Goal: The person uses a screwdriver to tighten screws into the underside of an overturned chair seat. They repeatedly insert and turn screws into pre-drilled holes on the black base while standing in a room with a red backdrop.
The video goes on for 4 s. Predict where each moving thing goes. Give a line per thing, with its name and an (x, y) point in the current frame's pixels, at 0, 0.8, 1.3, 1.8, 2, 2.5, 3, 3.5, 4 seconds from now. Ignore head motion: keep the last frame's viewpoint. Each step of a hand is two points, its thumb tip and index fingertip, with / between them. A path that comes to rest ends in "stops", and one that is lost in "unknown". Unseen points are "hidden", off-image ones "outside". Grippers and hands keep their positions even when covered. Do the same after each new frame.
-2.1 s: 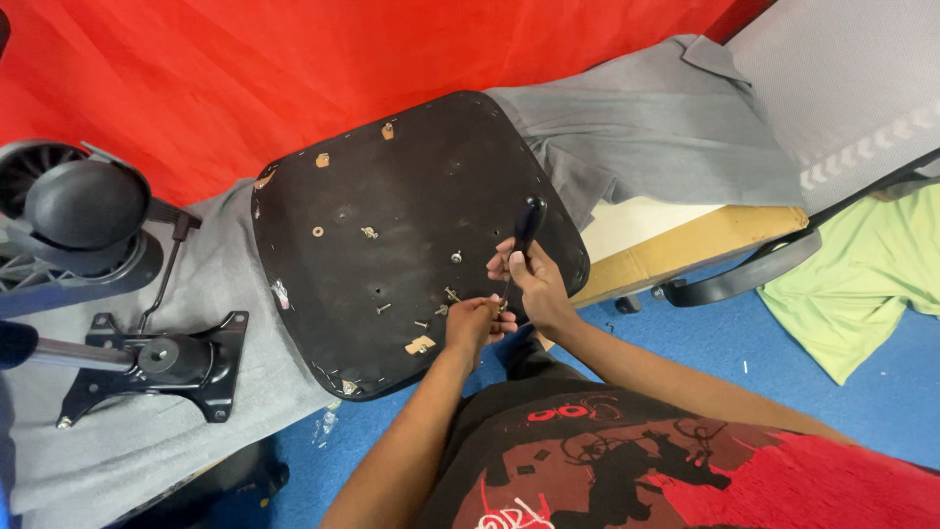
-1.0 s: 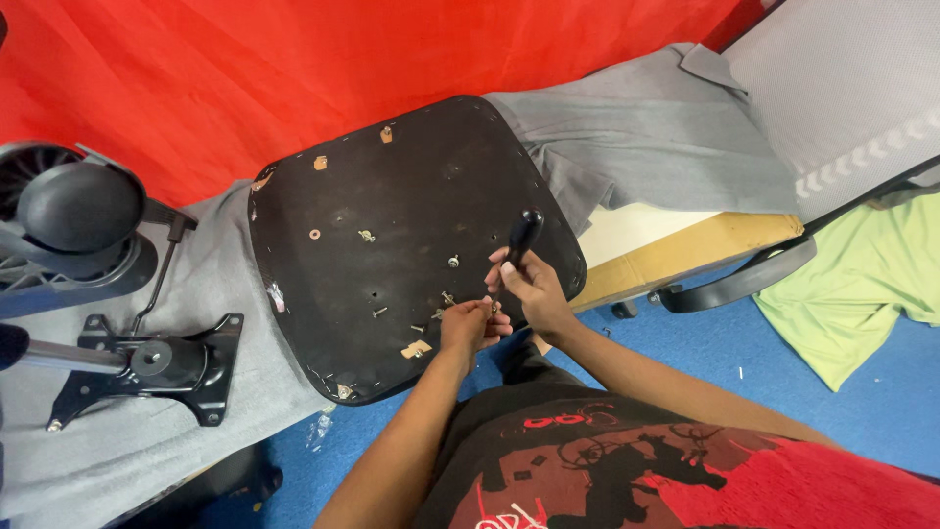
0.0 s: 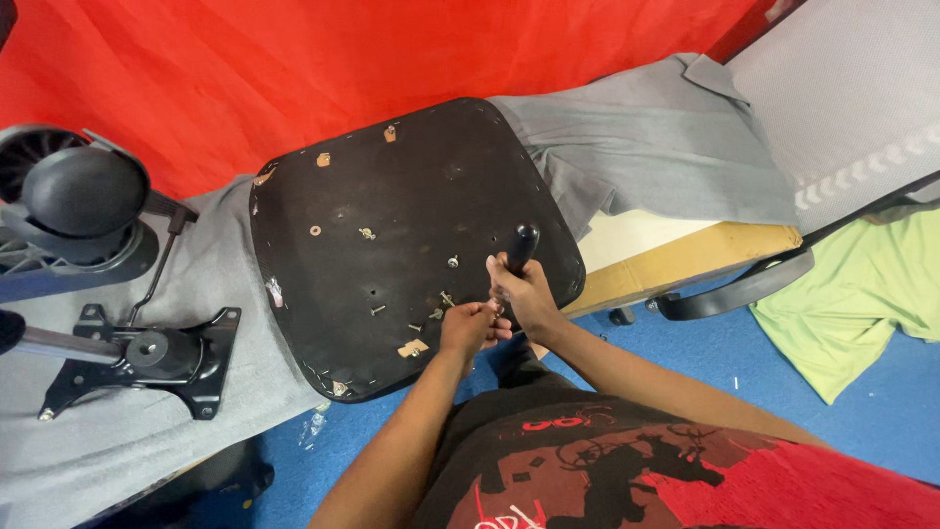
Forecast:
right hand: (490, 260)/(508, 283) (490, 268)/(497, 281) (493, 283)/(490, 276) (493, 273)/(489, 265) (495, 271)/(487, 259) (499, 265)/(490, 253) (499, 269)/(491, 256) stops

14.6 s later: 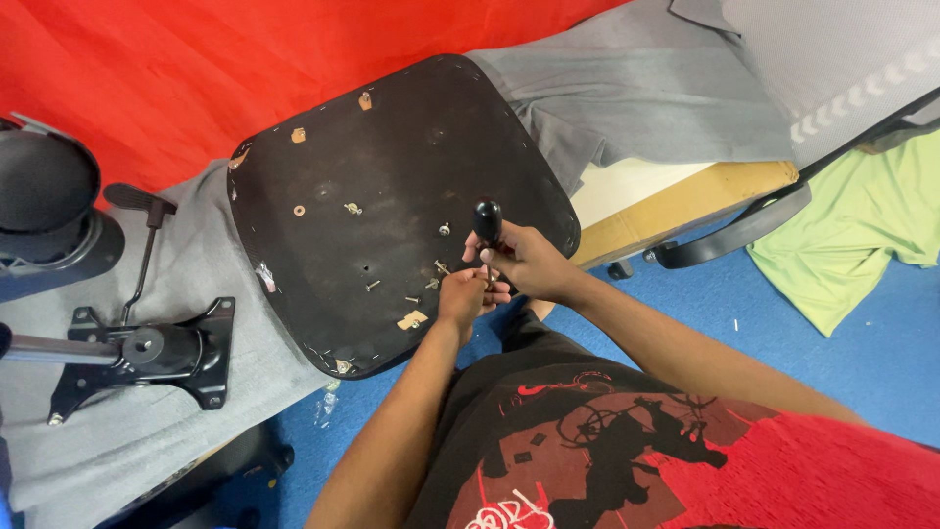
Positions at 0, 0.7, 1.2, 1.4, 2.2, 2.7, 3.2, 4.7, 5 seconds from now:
black-handled screwdriver: (488, 241) (485, 245) (489, 242) (489, 239) (491, 240) (496, 234) (500, 231) (513, 219) (515, 220)
right hand: (484, 254)/(471, 247) (477, 260)/(472, 253) (482, 257)/(475, 250) (480, 252)/(475, 245) (480, 259)/(477, 251) (476, 251)/(484, 238) (486, 244)/(488, 237) (501, 221)/(499, 222) (503, 221)/(501, 224)

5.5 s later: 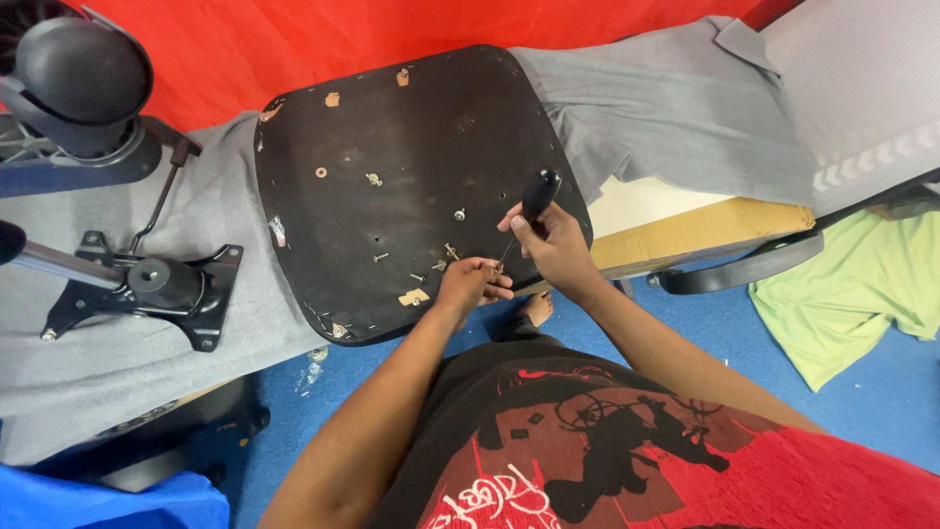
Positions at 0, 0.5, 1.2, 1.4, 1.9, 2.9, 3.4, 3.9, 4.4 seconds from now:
black-handled screwdriver: (527, 215) (523, 222) (520, 222) (519, 228) (524, 223) (524, 224) (520, 225) (524, 228) (511, 227)
left hand: (492, 266)/(502, 267) (491, 262)/(504, 266) (492, 264)/(504, 268) (494, 262)/(505, 268) (496, 265)/(509, 266) (511, 274)/(503, 276) (510, 274)/(506, 273) (510, 279)/(506, 272) (505, 284)/(500, 276)
right hand: (513, 220)/(510, 219) (510, 220)/(503, 220) (507, 216)/(504, 232) (500, 227)/(507, 241) (509, 216)/(508, 232) (507, 216)/(503, 231) (501, 217)/(502, 225) (504, 222)/(502, 231) (493, 224)/(493, 234)

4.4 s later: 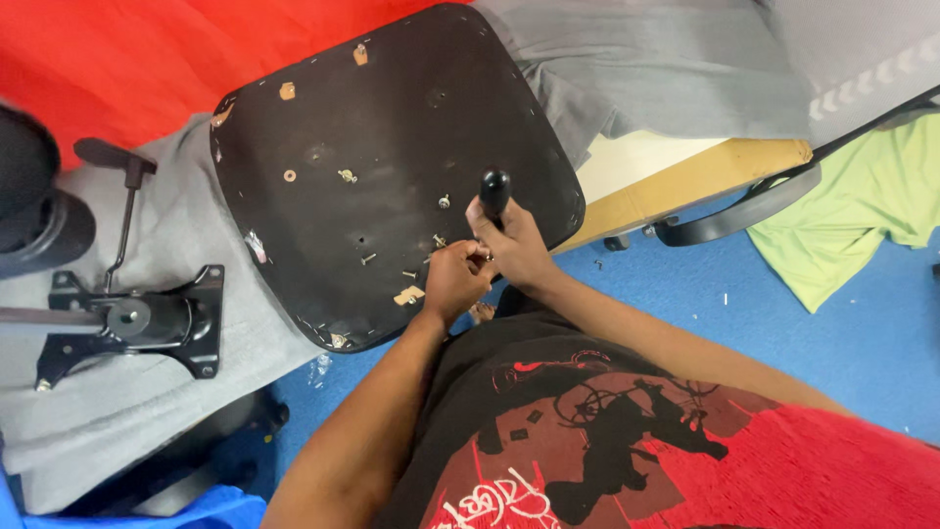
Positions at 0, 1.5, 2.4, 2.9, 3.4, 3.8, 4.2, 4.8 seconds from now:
black-handled screwdriver: (492, 210) (510, 218) (495, 214) (495, 210) (488, 208) (483, 211) (489, 206) (482, 201)
right hand: (472, 210)/(474, 220) (485, 244)/(485, 248) (456, 221)/(492, 236) (471, 222)/(480, 232) (489, 232)/(476, 231) (483, 241)/(466, 230) (480, 240)/(476, 224) (476, 226)/(466, 222)

